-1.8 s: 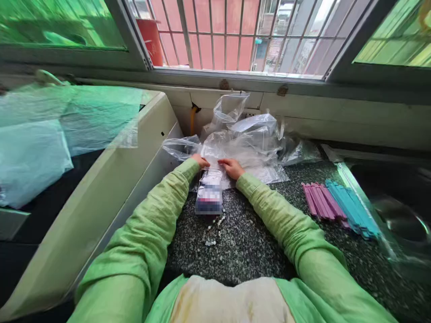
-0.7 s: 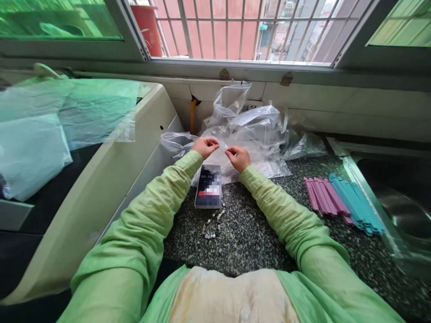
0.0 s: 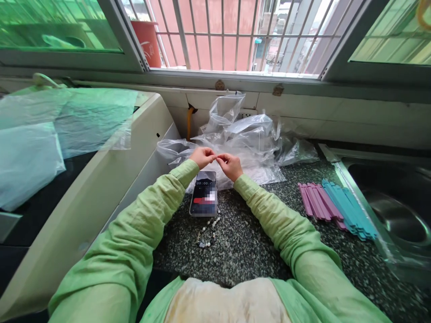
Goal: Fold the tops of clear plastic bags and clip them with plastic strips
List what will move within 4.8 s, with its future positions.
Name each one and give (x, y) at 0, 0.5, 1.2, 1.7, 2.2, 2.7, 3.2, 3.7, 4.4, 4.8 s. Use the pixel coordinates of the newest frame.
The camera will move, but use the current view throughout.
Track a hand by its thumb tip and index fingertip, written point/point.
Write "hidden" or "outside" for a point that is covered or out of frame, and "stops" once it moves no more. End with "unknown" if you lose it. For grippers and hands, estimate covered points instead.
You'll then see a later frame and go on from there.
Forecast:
clear plastic zip bag: (226, 110) (226, 110) (226, 110) (226, 110) (229, 109) (280, 56) (327, 208) (280, 245) (277, 239) (313, 270)
left hand: (220, 157)/(214, 159) (217, 158)/(212, 163) (217, 158)/(213, 162) (204, 161)/(203, 163) (206, 136)/(203, 134) (222, 109)/(214, 95) (268, 220)/(263, 211) (247, 241)/(246, 236) (258, 236)/(257, 232) (263, 234)/(258, 230)
right hand: (216, 158)/(215, 159) (215, 161)/(216, 165) (216, 160)/(216, 164) (215, 151)/(215, 151) (216, 119)/(216, 119) (242, 91)/(251, 97) (321, 231)/(327, 233) (315, 253)/(314, 245) (326, 269)/(333, 274) (374, 272)/(373, 272)

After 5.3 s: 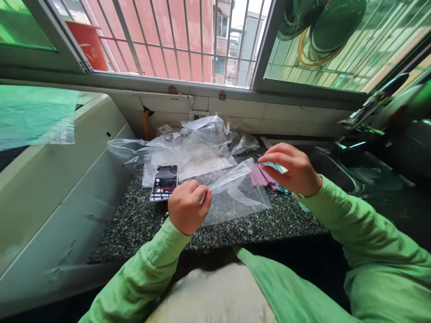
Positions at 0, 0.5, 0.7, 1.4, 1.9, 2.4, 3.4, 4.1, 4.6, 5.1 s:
clear plastic zip bag: (234, 192) (236, 202) (242, 217) (233, 204) (235, 193) (239, 192) (234, 194) (237, 190) (233, 188) (240, 183)
left hand: (209, 189)/(207, 193) (208, 185)/(205, 190) (210, 186)/(206, 193) (215, 180)/(212, 184) (194, 193)/(194, 189) (224, 230)/(219, 227) (215, 228)/(212, 234) (216, 211)/(215, 214) (208, 194)/(206, 197) (218, 181)/(215, 170)
right hand: (261, 167)/(256, 164) (256, 176)/(259, 180) (267, 172)/(266, 175) (260, 174)/(265, 179) (260, 171)/(264, 175) (258, 164)/(263, 170) (266, 202)/(269, 205) (265, 185)/(270, 191) (259, 183)/(257, 182) (245, 160)/(249, 162)

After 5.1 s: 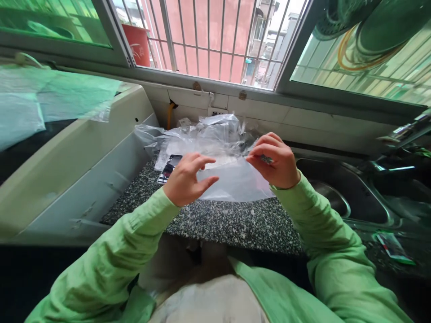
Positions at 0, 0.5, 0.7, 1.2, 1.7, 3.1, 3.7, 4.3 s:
clear plastic zip bag: (236, 180) (212, 171) (212, 171) (203, 173) (210, 176) (188, 173) (192, 187) (209, 173)
left hand: (217, 175)/(216, 164) (213, 147)/(212, 151) (208, 148)/(205, 152) (177, 145)/(172, 146) (183, 151)/(179, 144) (171, 139)/(164, 143) (180, 148)/(172, 151) (200, 143)/(196, 146)
right hand: (246, 158)/(251, 161) (241, 168)/(244, 166) (240, 166)/(247, 170) (255, 165)/(258, 170) (245, 160)/(254, 165) (248, 181)/(248, 180) (238, 174)/(241, 178) (240, 173)/(242, 177)

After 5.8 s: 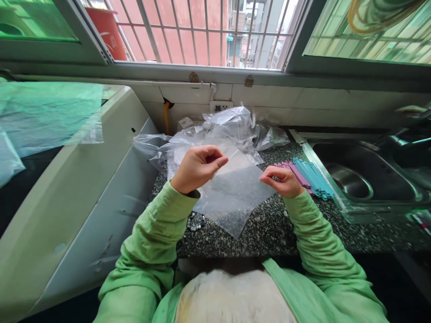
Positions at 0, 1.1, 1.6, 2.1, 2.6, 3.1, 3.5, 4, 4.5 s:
clear plastic zip bag: (230, 188) (235, 184) (233, 195) (235, 183) (240, 192) (240, 189) (242, 190) (250, 197) (255, 198)
left hand: (229, 159)/(223, 166) (230, 166)/(225, 172) (234, 170)/(226, 171) (229, 165)/(222, 170) (233, 167)/(227, 171) (232, 164)/(228, 169) (240, 169)/(237, 174) (249, 174)/(246, 177) (249, 179)/(247, 182)
right hand: (261, 177)/(262, 182) (261, 170)/(259, 172) (263, 166)/(262, 172) (256, 169)/(261, 173) (259, 167)/(262, 170) (254, 169)/(259, 174) (253, 170)/(256, 173) (262, 173)/(266, 178) (265, 171)/(267, 171)

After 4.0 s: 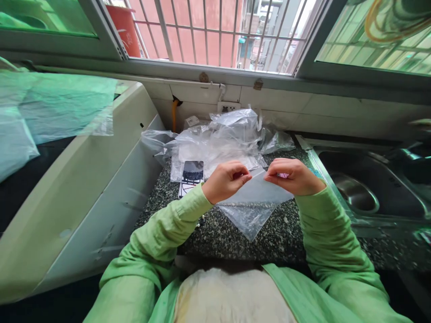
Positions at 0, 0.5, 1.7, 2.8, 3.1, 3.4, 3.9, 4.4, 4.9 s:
clear plastic zip bag: (252, 200) (256, 201) (254, 204) (253, 209) (256, 210) (257, 209) (256, 208) (255, 210) (258, 210)
right hand: (265, 178)/(269, 182) (268, 175)/(271, 176) (267, 176)/(271, 181) (265, 183)/(268, 186) (265, 182)/(269, 188) (270, 179)/(274, 184) (275, 178)/(279, 183) (269, 181)/(274, 185) (271, 180)/(275, 185)

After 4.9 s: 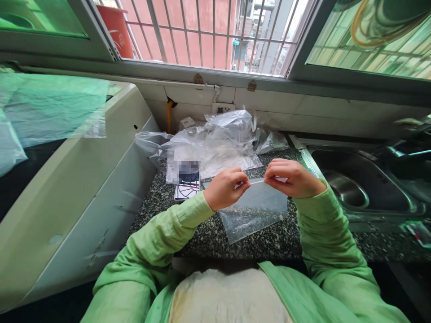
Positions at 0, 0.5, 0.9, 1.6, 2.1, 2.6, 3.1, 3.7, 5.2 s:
right hand: (266, 180)/(270, 185) (271, 179)/(275, 183) (265, 181)/(268, 184) (264, 178)/(267, 183) (271, 177)/(274, 182) (268, 178)/(267, 176) (264, 177)/(267, 182) (266, 178)/(268, 182) (267, 177)/(270, 180)

